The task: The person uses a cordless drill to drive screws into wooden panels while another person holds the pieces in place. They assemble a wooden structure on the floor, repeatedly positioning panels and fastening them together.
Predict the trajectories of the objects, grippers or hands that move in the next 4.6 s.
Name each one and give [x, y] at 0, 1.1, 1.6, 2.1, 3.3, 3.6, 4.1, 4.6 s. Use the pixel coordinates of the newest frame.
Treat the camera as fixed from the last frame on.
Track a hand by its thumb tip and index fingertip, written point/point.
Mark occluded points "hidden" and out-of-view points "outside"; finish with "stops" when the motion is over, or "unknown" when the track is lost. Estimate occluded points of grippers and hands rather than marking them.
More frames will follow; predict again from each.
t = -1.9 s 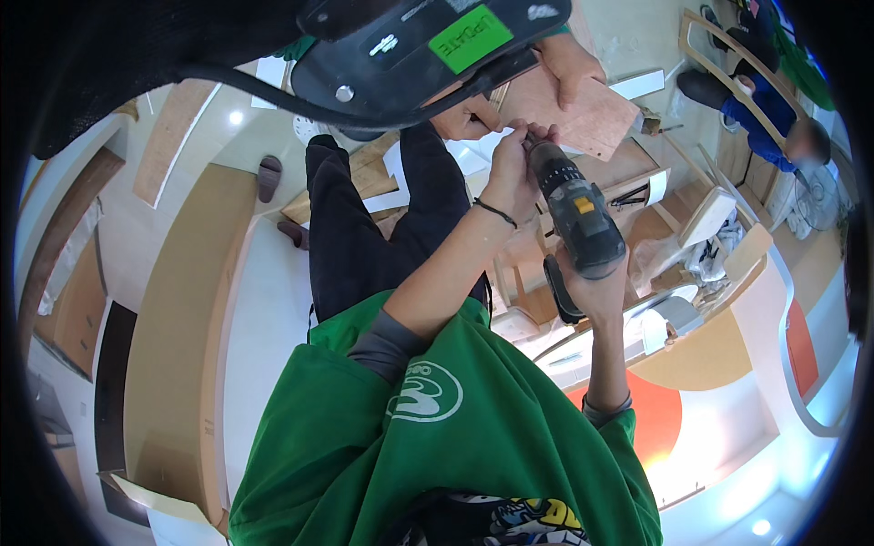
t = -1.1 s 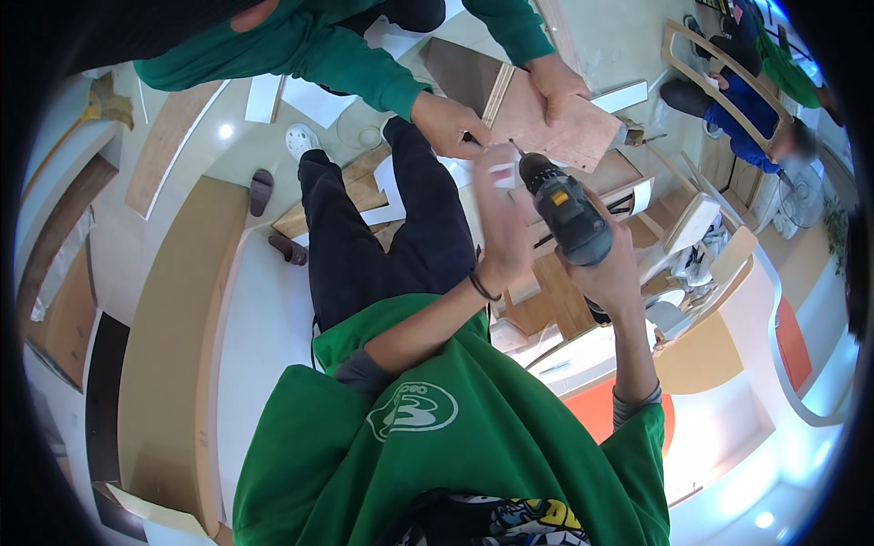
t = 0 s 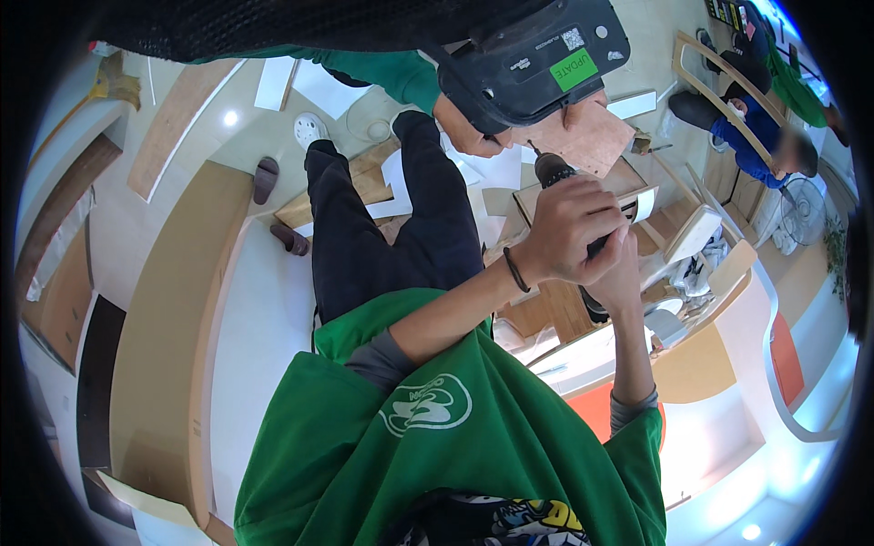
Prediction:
grey and yellow cordless drill: [576, 213] [574, 214] [572, 212] [573, 209] [380, 338] [359, 314] [353, 238] [344, 263]
left hand: [618, 236]/[612, 228] [609, 227]/[605, 225] [608, 227]/[602, 222] [605, 220]/[601, 215] [320, 196]/[334, 187] [339, 224]/[339, 218] [405, 202]/[405, 202] [396, 197]/[399, 202]
right hand: [574, 246]/[587, 231] [564, 238]/[574, 221] [562, 232]/[571, 220] [561, 226]/[569, 210] [386, 330]/[386, 323] [374, 307]/[368, 302] [361, 243]/[361, 237] [347, 266]/[348, 264]

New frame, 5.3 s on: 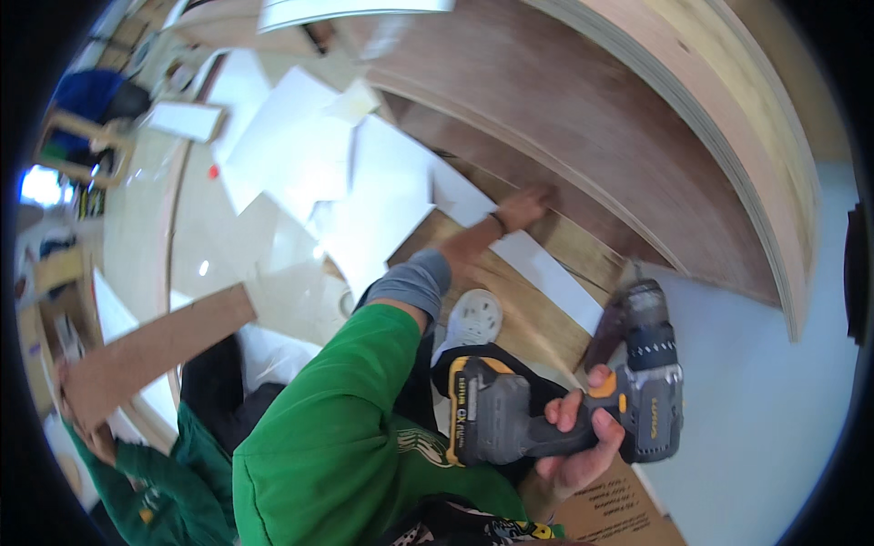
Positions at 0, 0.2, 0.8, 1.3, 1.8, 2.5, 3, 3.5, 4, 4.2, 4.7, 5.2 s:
grey and yellow cordless drill: [608, 405] [608, 410] hidden [180, 535] [148, 491] [133, 481] [143, 497] [173, 503] [192, 521] [190, 506] [182, 493] [184, 493]
small dark screw: hidden [560, 204] [52, 350] [108, 413] [96, 444] [80, 447] [87, 464] [110, 482] [122, 480] [120, 470] stops
left hand: [544, 208]/[549, 199] [550, 194]/[553, 190] [51, 360]/[50, 338] [103, 414]/[106, 408] [92, 444]/[93, 436] [83, 454]/[85, 440] [89, 466]/[91, 460] [114, 485]/[120, 483] [125, 482]/[132, 483] [124, 472]/[129, 473] [124, 464]/[130, 461] [121, 470]/[127, 466]

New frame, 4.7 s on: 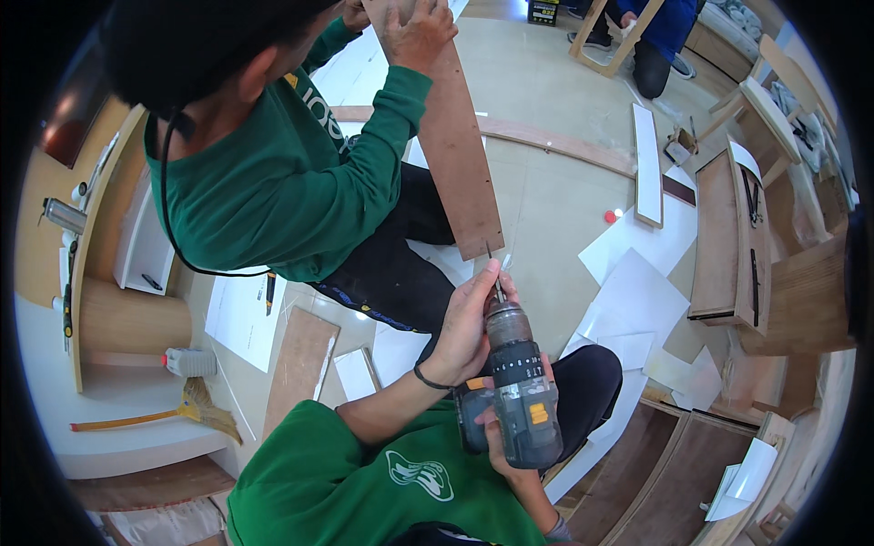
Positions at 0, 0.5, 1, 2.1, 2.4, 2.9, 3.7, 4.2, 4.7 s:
grey and yellow cordless drill: [519, 392] [519, 394] [517, 389] [521, 380] [518, 379] [538, 395] [625, 416] [631, 537] [583, 488]
small dark screw: [488, 251] [487, 248] [480, 244] [454, 237] [448, 236] [476, 238] [480, 260] [550, 290] [538, 335]
left hand: [491, 259]/[510, 289] [490, 259]/[507, 286] [482, 255]/[502, 284] [458, 249]/[483, 276] [450, 247]/[475, 274] [476, 245]/[503, 279] [496, 251]/[515, 253] [545, 281]/[527, 307] [550, 388]/[551, 397]
right hand: [483, 409]/[535, 361] [479, 407]/[535, 361] [479, 406]/[530, 356] [485, 402]/[531, 344] [483, 402]/[529, 345] [500, 414]/[557, 350] [624, 423]/[628, 383] [623, 532]/[641, 520] [572, 485]/[606, 485]

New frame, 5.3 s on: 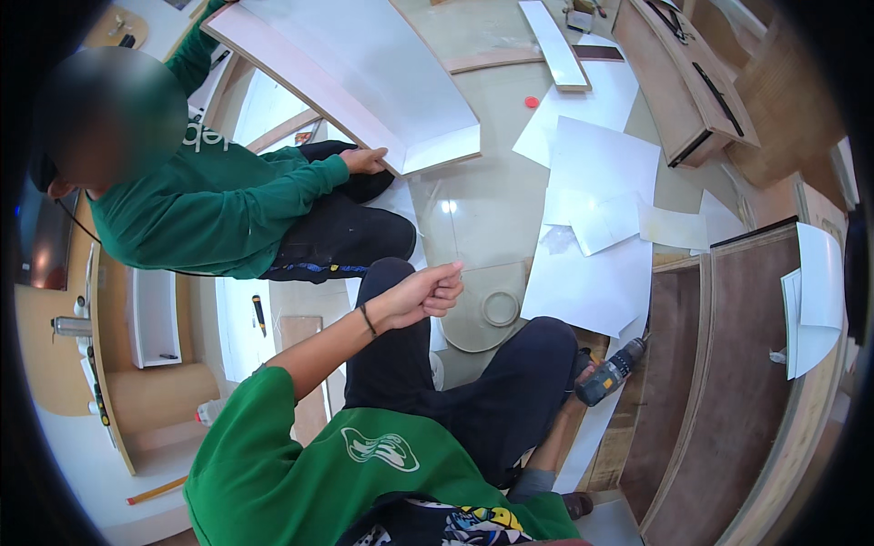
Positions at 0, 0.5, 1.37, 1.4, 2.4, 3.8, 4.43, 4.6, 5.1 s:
small dark screw: [462, 269] hidden hidden hidden hidden [516, 229] hidden hidden hidden
left hand: [456, 261]/[442, 287] [515, 178]/[529, 187] [514, 127]/[518, 115] [510, 129]/[514, 116] [380, 356]/[387, 362] [522, 218]/[531, 226] [630, 297]/[631, 295] [651, 318]/[650, 313] [646, 316]/[645, 312]
right hand: [593, 369]/[622, 374] [582, 381]/[607, 383] [567, 385]/[584, 384] [565, 386]/[583, 386] [578, 401]/[589, 396] [579, 378]/[589, 379] [593, 397]/[608, 399] [629, 410]/[638, 415] [639, 393]/[649, 398]

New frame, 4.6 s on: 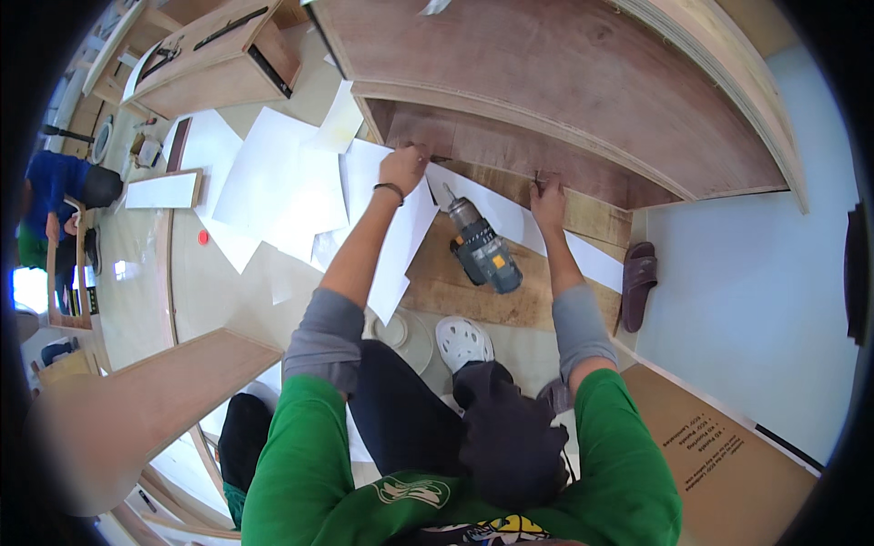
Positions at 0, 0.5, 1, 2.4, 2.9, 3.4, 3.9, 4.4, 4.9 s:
grey and yellow cordless drill: [482, 250] [482, 250] [482, 250] [482, 250] [482, 250] [481, 251] [486, 253] [604, 386] hidden
thin metal drill bit: [537, 183] [519, 176] outside outside hidden hidden hidden hidden hidden
left hand: [425, 158]/[421, 157] [429, 157]/[425, 156] [425, 157]/[425, 160] outside unknown
right hand: [537, 189]/[546, 178] [516, 180]/[524, 168] unknown

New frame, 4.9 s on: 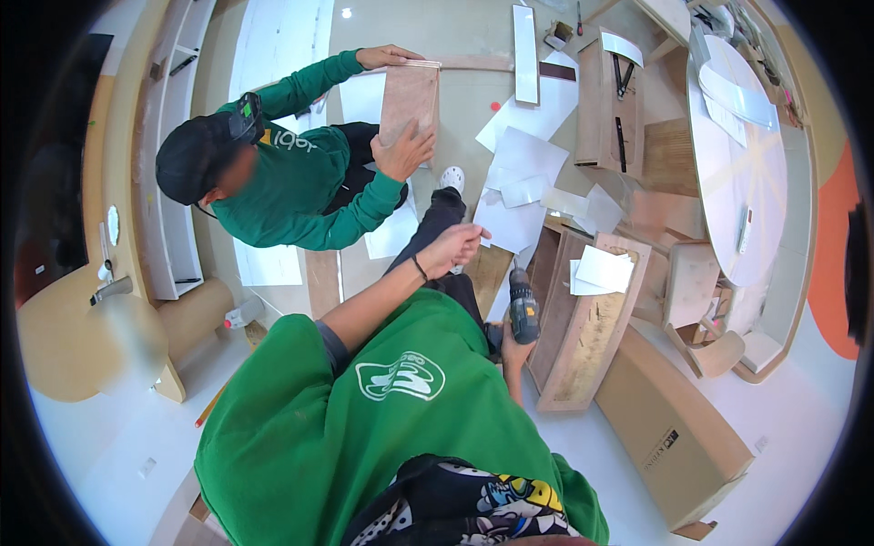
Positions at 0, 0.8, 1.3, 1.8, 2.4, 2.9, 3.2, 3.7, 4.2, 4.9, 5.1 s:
grey and yellow cordless drill: [522, 310] [548, 124] [508, 94] [515, 72] [524, 59] [516, 34] [492, 15] outside [469, 3] outside outside
small dark screw: hidden hidden hidden [448, 116] [452, 95] [451, 87] [451, 82] [451, 74] [401, 48] [423, 8] [436, 15]
left hand: [477, 230]/[487, 241] [443, 145]/[455, 146] [444, 119]/[457, 117] [439, 117]/[448, 117] [454, 101]/[466, 102] [434, 107]/[448, 107] [447, 78]/[459, 78] [433, 74]/[448, 72] [387, 54]/[402, 44] [419, 10]/[434, 3] [432, 19]/[443, 9]
right hand: [508, 321]/[517, 317] [537, 149]/[549, 142] [512, 125]/[516, 102] [521, 105]/[518, 87] [530, 92]/[529, 76] [518, 61]/[512, 56] [504, 35]/[487, 28] [491, 7]/[473, 2] [488, 10]/outside outside outside

